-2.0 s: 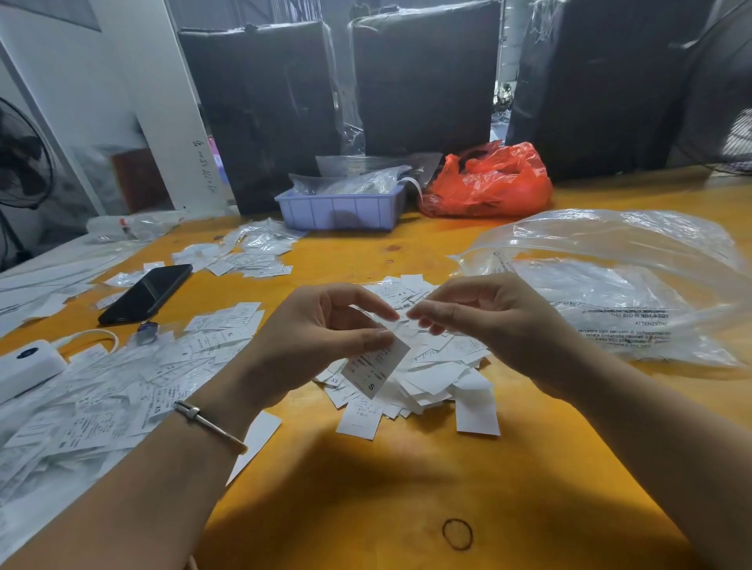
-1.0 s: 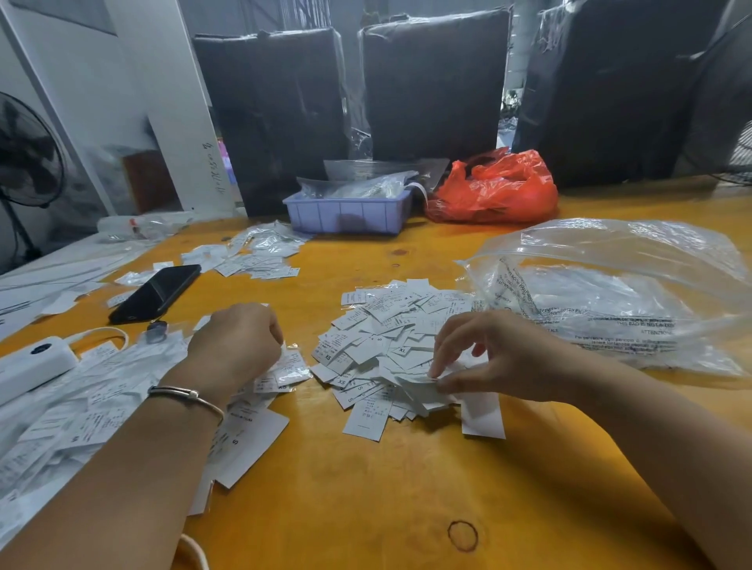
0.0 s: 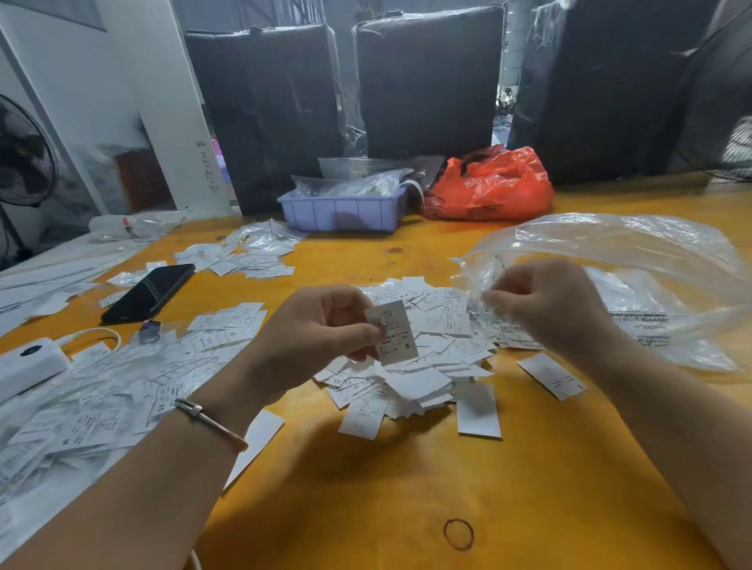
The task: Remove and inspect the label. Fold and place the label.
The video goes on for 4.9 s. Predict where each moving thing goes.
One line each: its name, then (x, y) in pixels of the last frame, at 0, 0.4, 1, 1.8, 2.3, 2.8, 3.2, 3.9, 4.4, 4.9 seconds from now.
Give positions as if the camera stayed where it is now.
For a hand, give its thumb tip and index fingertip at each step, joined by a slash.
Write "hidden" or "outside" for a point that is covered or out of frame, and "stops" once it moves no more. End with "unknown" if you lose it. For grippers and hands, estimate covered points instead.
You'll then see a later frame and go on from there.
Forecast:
white printed size S label: (391, 333) (388, 333) (390, 335) (411, 351) (417, 334) (432, 315) (430, 287) (424, 317) (410, 324) (400, 343)
small clear plastic sleeve: hidden hidden (488, 281) (437, 297) (396, 310) (410, 349) (406, 344) (406, 351) (404, 338) (397, 347)
left hand: (378, 333)/(377, 332) (372, 336)/(375, 327) (372, 335)/(380, 334) (402, 352)/(407, 345) (402, 334)/(388, 271) (398, 336)/(399, 333) (400, 340)/(400, 332) (402, 345)/(405, 337) (402, 336)/(403, 337) (401, 328)/(406, 338)
right hand: (483, 292)/(485, 302) (550, 299)/(549, 299) (496, 274)/(508, 279) (409, 334)/(418, 330) (415, 316)/(408, 335) (428, 310)/(420, 302) (437, 290)/(442, 225) (430, 309)/(421, 295) (433, 305)/(423, 292) (420, 319)/(412, 311)

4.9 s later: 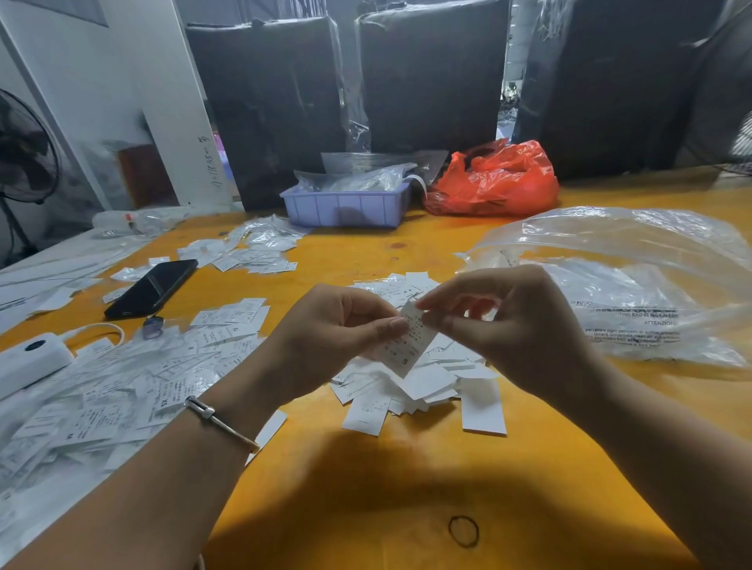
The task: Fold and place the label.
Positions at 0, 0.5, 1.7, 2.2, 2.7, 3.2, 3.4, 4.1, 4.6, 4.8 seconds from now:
white printed size S label: (404, 338) (393, 336) (268, 343) hidden hidden hidden hidden hidden hidden hidden
small clear plastic sleeve: (401, 342) (393, 334) (268, 343) hidden hidden hidden hidden hidden hidden hidden
white printed size M label: (424, 381) (424, 381) (424, 381) (415, 375) (416, 322) (388, 323) (394, 323) (399, 326) (413, 331) (415, 326)
left hand: (406, 323)/(410, 333) (398, 308)/(406, 305) (271, 292)/(282, 296) (244, 320)/(258, 316) (423, 334)/(417, 322) (381, 339)/(387, 327) (375, 339)/(387, 333) (380, 342)/(390, 338) (407, 347)/(408, 343) (404, 348)/(403, 344)
right hand: (424, 314)/(417, 306) (418, 320)/(413, 305) (435, 373)/(419, 337) (419, 367)/(419, 364) (431, 310)/(426, 315) (549, 295)/(546, 268) (553, 301)/(544, 300) (545, 253)/(543, 259) (424, 343)/(419, 312) (435, 327)/(444, 304)

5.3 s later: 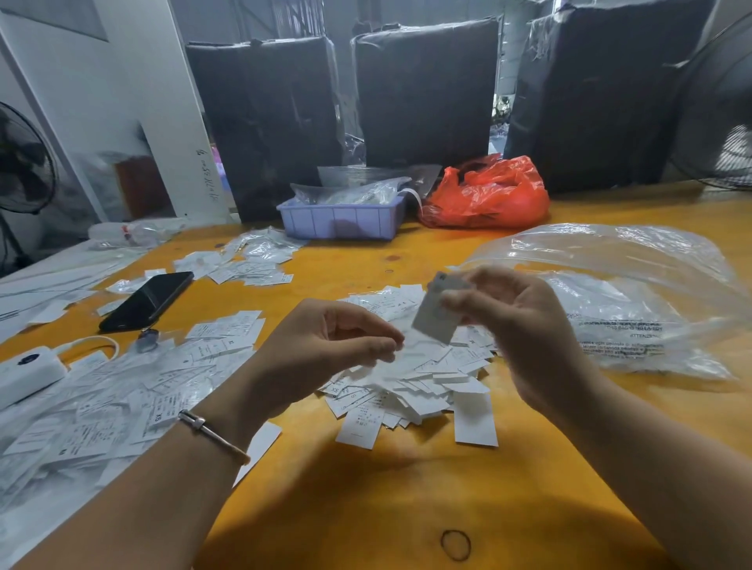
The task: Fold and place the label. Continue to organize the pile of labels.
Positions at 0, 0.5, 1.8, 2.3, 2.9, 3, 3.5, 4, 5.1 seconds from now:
white printed size M label: (442, 308) (442, 329) (425, 312) (419, 340) (419, 361) (416, 358) (397, 355) (387, 381) hidden
small clear plastic sleeve: (411, 350) (398, 322) (399, 351) (401, 361) (407, 377) (406, 377) (395, 357) (387, 378) hidden
left hand: (395, 350)/(400, 338) (391, 339)/(383, 284) (406, 357)/(393, 344) (402, 362)/(394, 346) (406, 368)/(401, 366) (409, 372)/(404, 371) (402, 350)/(403, 351) (403, 353)/(404, 355) (253, 365)/(257, 357)
right hand: (442, 299)/(448, 303) (416, 311)/(411, 335) (417, 317)/(423, 328) (417, 343)/(417, 347) (417, 357)/(418, 362) (413, 363)/(422, 367) (418, 335)/(410, 321) (409, 349)/(399, 347) (455, 375)/(457, 369)

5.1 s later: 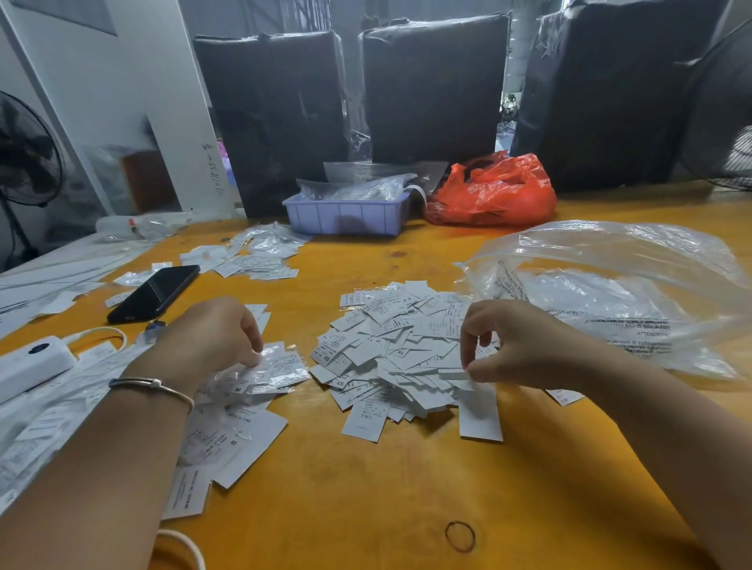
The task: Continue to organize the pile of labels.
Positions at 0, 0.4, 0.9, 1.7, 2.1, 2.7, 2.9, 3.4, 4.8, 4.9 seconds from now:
white printed size L label: (463, 381) (456, 363) (401, 356) (388, 350) (390, 350) (401, 341) (402, 348) (394, 329) (435, 334) (435, 333)
small clear plastic sleeve: hidden hidden hidden hidden hidden (428, 372) (429, 374) (423, 347) (408, 327) (410, 326)
left hand: (259, 358)/(264, 350) (349, 323)/(346, 317) (401, 357)/(405, 354) (388, 349)/(394, 346) (388, 352)/(394, 345) (400, 347)/(401, 346) (405, 351)/(408, 349) (395, 328)/(404, 321) (412, 330)/(416, 325) (407, 328)/(415, 326)
right hand: (460, 370)/(462, 364) (458, 352)/(465, 351) (428, 331)/(428, 325) (552, 299)/(554, 282) (554, 283)/(549, 291) (423, 352)/(421, 319) (421, 356)/(421, 306) (437, 311)/(424, 309) (420, 332)/(419, 335) (421, 330)/(418, 334)

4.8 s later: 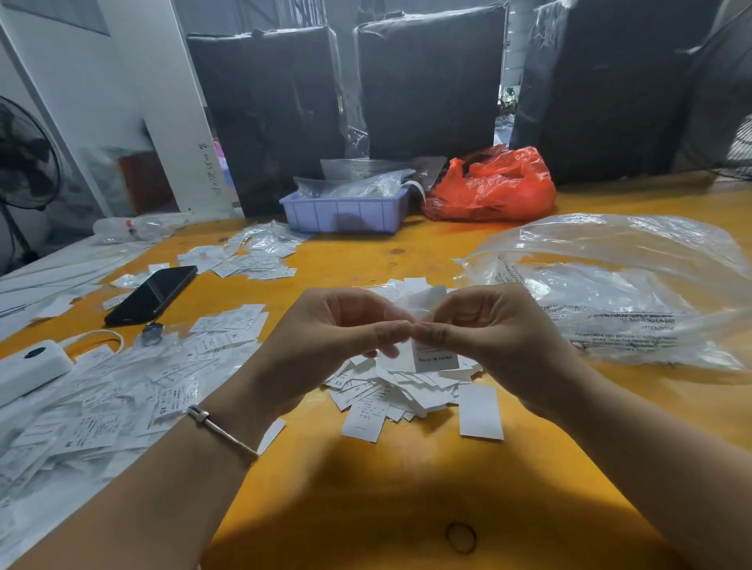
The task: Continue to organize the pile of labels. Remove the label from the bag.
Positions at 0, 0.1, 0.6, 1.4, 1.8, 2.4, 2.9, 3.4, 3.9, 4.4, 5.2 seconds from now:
white printed size L label: (432, 333) (433, 332) (443, 315) (462, 269) (469, 293) (451, 338) (450, 315) (435, 334) (439, 322) (434, 318) (462, 262)
small clear plastic sleeve: (405, 326) (407, 325) (411, 326) (420, 348) (409, 323) (407, 309) (410, 340) (406, 336) (401, 340) (421, 354) (406, 316)
left hand: (408, 329)/(413, 323) (404, 326)/(413, 325) (411, 342)/(407, 341) (410, 345)/(413, 349) (396, 317)/(408, 319) (414, 345)/(399, 337) (406, 338)/(402, 340) (405, 335)/(398, 331) (402, 320)/(408, 317) (422, 383)/(412, 376) (405, 341)/(386, 330)
right hand: (417, 331)/(417, 333) (418, 328)/(416, 333) (429, 312)/(431, 323) (450, 287)/(474, 202) (471, 280)/(447, 233) (417, 320)/(414, 329) (425, 326)/(429, 324) (416, 333)/(411, 342) (421, 333)/(420, 338) (415, 321)/(422, 333) (464, 271)/(466, 268)

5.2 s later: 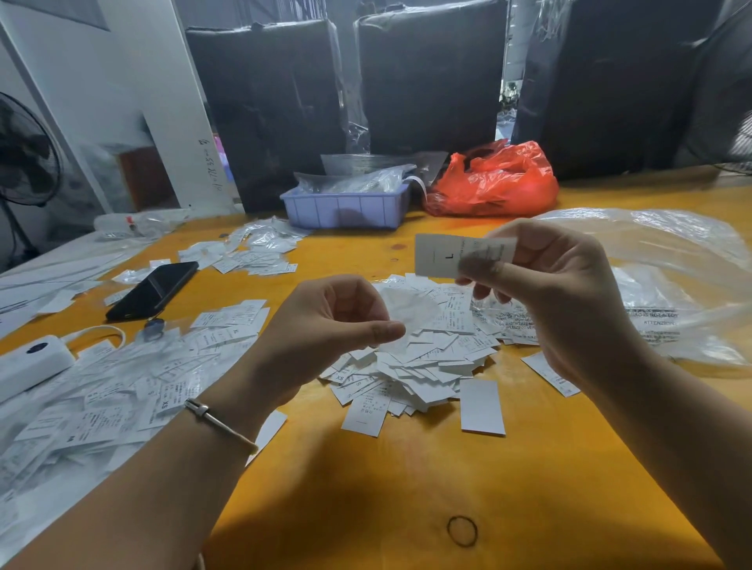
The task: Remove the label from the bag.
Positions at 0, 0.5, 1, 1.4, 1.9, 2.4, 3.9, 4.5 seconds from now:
white printed size L label: (464, 256) (477, 261) (455, 283) (450, 299) (437, 323) (428, 333) (399, 360) (389, 360)
small clear plastic sleeve: (408, 310) (412, 311) (405, 309) (404, 330) (405, 343) (408, 354) (399, 358) (389, 356)
left hand: (406, 335)/(387, 325) (412, 340)/(392, 328) (409, 334)/(389, 326) (406, 328)/(406, 321) (409, 349)/(405, 326) (399, 365)/(405, 338) (414, 353)/(408, 332) (416, 334)/(410, 304)
right hand: (466, 265)/(468, 262) (458, 277)/(459, 257) (435, 292)/(448, 287) (435, 307)/(436, 306) (435, 333)/(430, 326) (432, 306)/(438, 318) (415, 332)/(409, 320) (416, 330)/(409, 319)

